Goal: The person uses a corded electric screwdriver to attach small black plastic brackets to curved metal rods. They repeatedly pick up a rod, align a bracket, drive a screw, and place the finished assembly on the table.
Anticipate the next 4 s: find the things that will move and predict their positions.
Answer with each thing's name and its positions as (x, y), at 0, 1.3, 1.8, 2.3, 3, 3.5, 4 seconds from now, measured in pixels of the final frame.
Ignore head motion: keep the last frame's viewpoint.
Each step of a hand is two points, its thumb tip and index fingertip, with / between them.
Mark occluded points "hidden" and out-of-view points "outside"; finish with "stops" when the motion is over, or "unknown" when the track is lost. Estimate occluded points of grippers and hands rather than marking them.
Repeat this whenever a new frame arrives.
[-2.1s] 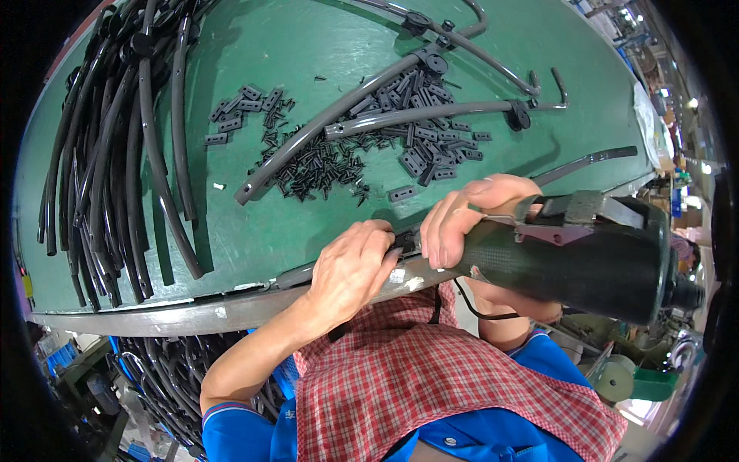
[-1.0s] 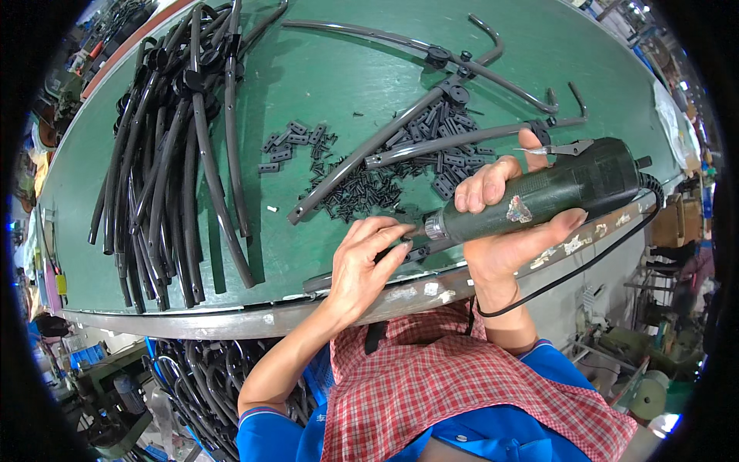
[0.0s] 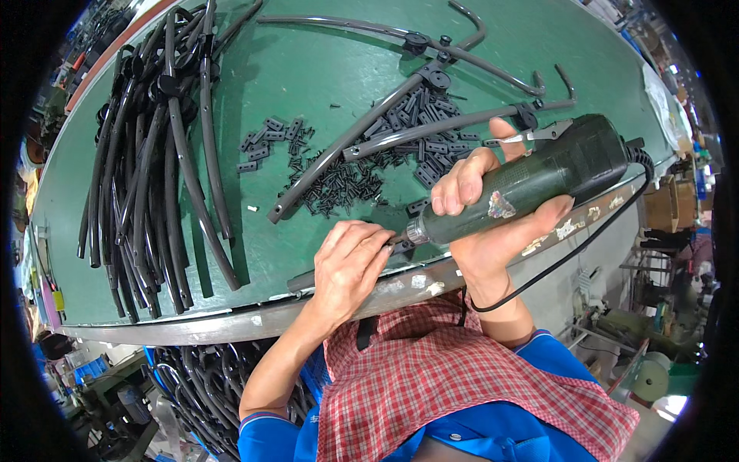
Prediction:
green corded electric screwdriver: (525, 182) (550, 200) (561, 229) (558, 222) (550, 218) (577, 221) (488, 108)
curved dark metal rod with hinge: (421, 239) (452, 218) (387, 112) (90, 126) (87, 159) stops
curved dark metal rod with hinge: (395, 32) (395, 32) (395, 32) (395, 32) (403, 32) (469, 172) (490, 207)
small black plastic bracket: (401, 247) (397, 245) (291, 240) hidden hidden hidden hidden
left hand: (386, 250)/(388, 233) (384, 248)/(383, 233) (271, 243)/(281, 248) (78, 209)/(75, 218) (343, 21)/(336, 9) (393, 229)/(390, 203) (437, 237)/(432, 215)
right hand: (585, 206)/(492, 114) (597, 202)/(537, 143) (602, 224)/(576, 184) (587, 217)/(562, 192) (575, 217)/(553, 193) (605, 220)/(578, 188) (501, 124)/(468, 69)

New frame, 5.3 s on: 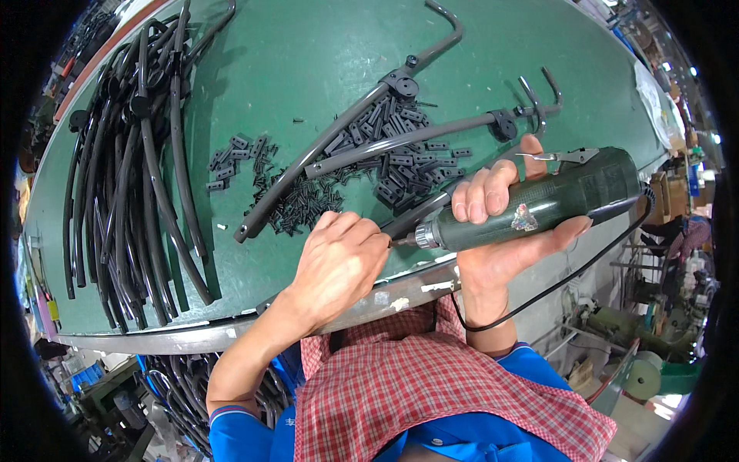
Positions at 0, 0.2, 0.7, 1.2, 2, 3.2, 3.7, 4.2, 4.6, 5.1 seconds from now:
green corded electric screwdriver: (533, 206) (533, 203) (528, 231) (494, 235) (493, 233) (503, 288) (488, 221) (450, 185) (490, 211) (487, 204)
curved dark metal rod with hinge: (425, 210) (436, 205) (455, 217) (434, 248) (434, 248) (414, 243) (401, 252) (396, 253) stops
small black plastic bracket: (379, 223) (379, 223) (379, 223) (379, 223) (369, 215) (378, 263) (381, 261) (374, 261) stops
left hand: (380, 254)/(383, 240) (362, 281)/(357, 240) (348, 278)/(346, 254) (369, 259)/(369, 233) (364, 223)/(357, 206) (371, 276)/(366, 259) (375, 276)/(367, 262) (348, 254)/(340, 249) (355, 253)/(354, 234) (360, 270)/(362, 247)
right hand: (595, 223)/(529, 131) (587, 206)/(540, 147) (570, 220)/(532, 186) (540, 222)/(488, 189) (536, 220)/(487, 189) (527, 351)/(482, 177) (547, 273)/(436, 152) (499, 225)/(421, 111) (575, 257)/(485, 120) (566, 214)/(475, 128)

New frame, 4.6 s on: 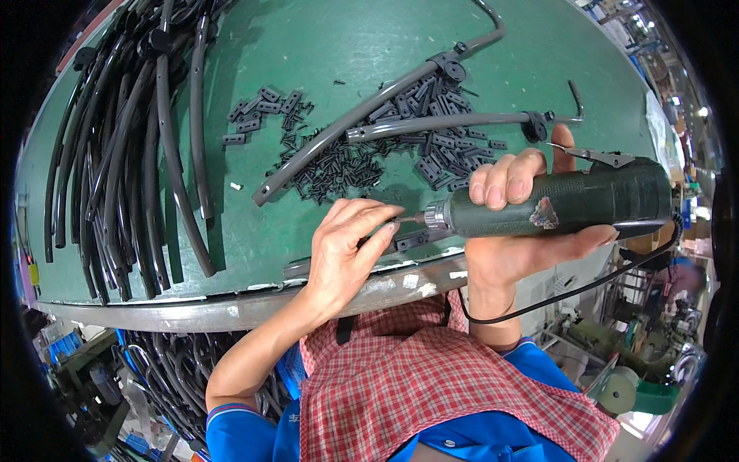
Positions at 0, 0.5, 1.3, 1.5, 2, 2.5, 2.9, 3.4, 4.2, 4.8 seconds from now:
green corded electric screwdriver: (554, 202) (547, 195) (521, 290) (539, 183) (547, 233) (563, 196) (546, 244) (551, 244) (546, 235) (582, 211)
curved dark metal rod with hinge: (439, 234) (434, 238) (414, 235) (432, 232) (438, 229) (461, 225) (488, 225) hidden (73, 77) (73, 77)
curved dark metal rod with hinge: (390, 92) (390, 92) (390, 92) (390, 92) (390, 92) (390, 92) (390, 92) (390, 92) (391, 72) (449, 212)
left hand: (392, 231)/(394, 210) (395, 249)/(402, 224) (402, 262)/(400, 235) (405, 257)/(401, 232) (404, 259)/(399, 230) (405, 255)/(402, 228) (404, 244)/(393, 240) (59, 161)/(53, 156) (355, 93)/(342, 93) (393, 239)/(404, 211)
right hand: (618, 254)/(562, 118) (613, 215)/(546, 123) (500, 316)/(421, 189) (600, 215)/(507, 125) (605, 285)/(541, 149) (616, 213)/(562, 134) (591, 243)/(559, 204) (582, 240)/(564, 216) (569, 237)/(553, 206) (621, 226)/(593, 165)

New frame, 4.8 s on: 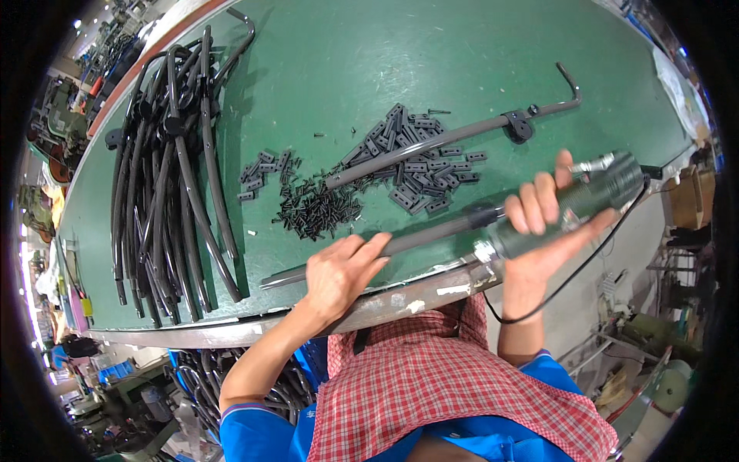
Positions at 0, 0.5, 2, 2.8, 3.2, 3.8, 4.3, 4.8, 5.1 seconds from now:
green corded electric screwdriver: (560, 208) (439, 138) (535, 215) (500, 222) (499, 221) (516, 227) (364, 271) (428, 189) (461, 215)
curved dark metal rod with hinge: (445, 230) (442, 238) (428, 234) (428, 234) (428, 234) (432, 234) (415, 247) (432, 242) (423, 245)
left hand: (382, 262)/(386, 236) (403, 253)/(400, 232) (360, 233)/(367, 220) (370, 142)/(353, 141) (365, 172)/(355, 157) (371, 264)/(364, 248) (375, 266)/(368, 254) (374, 265)/(365, 245) (371, 261)/(368, 234)
right hand: (613, 214)/(561, 154) (436, 156)/(439, 94) (605, 249)/(532, 129) (542, 206)/(490, 177) (540, 206)/(486, 177) (583, 268)/(490, 134) (342, 272)/(325, 205) (463, 233)/(403, 131) (561, 261)/(444, 113)

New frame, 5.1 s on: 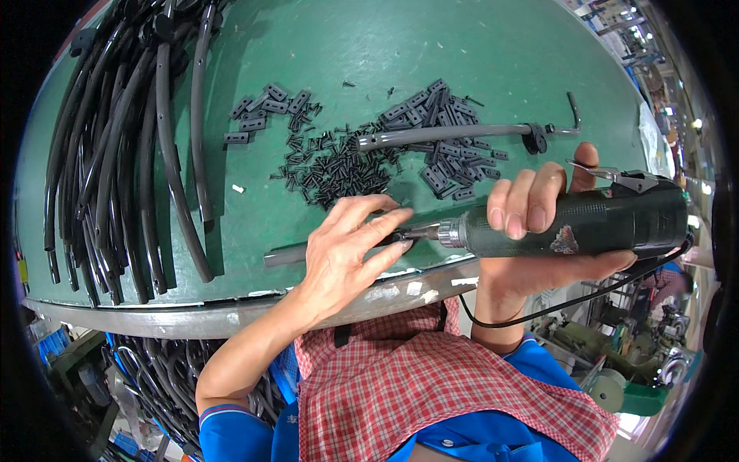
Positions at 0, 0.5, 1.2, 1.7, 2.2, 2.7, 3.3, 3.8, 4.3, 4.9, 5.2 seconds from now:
green corded electric screwdriver: (566, 223) (564, 225) (538, 236) (549, 195) (549, 243) (539, 242) (541, 240) (590, 229) (515, 134) (548, 182) (552, 190)
curved dark metal rod with hinge: (421, 230) (427, 228) (424, 227) (451, 223) (452, 171) (97, 90) hidden hidden hidden hidden hidden
curved dark metal rod with hinge: (471, 131) (471, 131) (471, 131) (471, 131) (471, 131) (471, 131) (498, 123) (457, 220) (430, 223) (426, 214) (424, 216)
left hand: (397, 245)/(400, 214) (395, 248)/(403, 230) (387, 251)/(386, 224) (387, 250)/(389, 224) (351, 240)/(367, 200) (101, 144)/(96, 130) (455, 137)/(451, 121) (379, 255)/(386, 230) (405, 246)/(405, 219) (394, 226)/(400, 193) (389, 229)/(396, 210)
right hand: (634, 274)/(581, 131) (627, 275)/(570, 133) (597, 301)/(511, 120) (609, 208)/(553, 128) (583, 240)/(556, 206) (569, 241)/(548, 216) (562, 241)/(544, 213) (619, 247)/(601, 184) (541, 157)/(499, 85) (601, 197)/(543, 125) (603, 210)/(551, 130)

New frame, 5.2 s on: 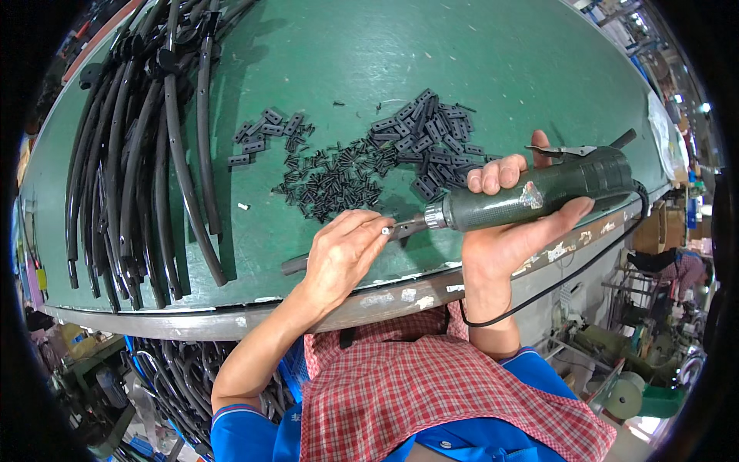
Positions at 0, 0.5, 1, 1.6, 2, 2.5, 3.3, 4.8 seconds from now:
green corded electric screwdriver: (537, 192) (528, 213) (522, 210) (518, 215) (516, 213) (516, 217) (549, 249) (535, 189)
curved dark metal rod with hinge: (421, 225) (410, 236) (449, 220) (436, 216) (436, 216) (436, 216) (428, 226) (429, 230)
small black plastic bracket: hidden hidden hidden hidden hidden (386, 229) (405, 237) (402, 238)
left hand: (382, 238)/(388, 221) (386, 244)/(393, 225) (390, 239)/(388, 218) (401, 181)/(401, 167) (415, 186)/(398, 171) (376, 239)/(377, 220) (392, 255)/(387, 236) (382, 237)/(377, 226)
right hand: (593, 209)/(532, 130) (593, 252)/(519, 134) (569, 202)/(527, 169) (557, 209)/(512, 174) (555, 208)/(511, 174) (555, 209)/(512, 176) (570, 315)/(490, 141) (599, 216)/(529, 122)

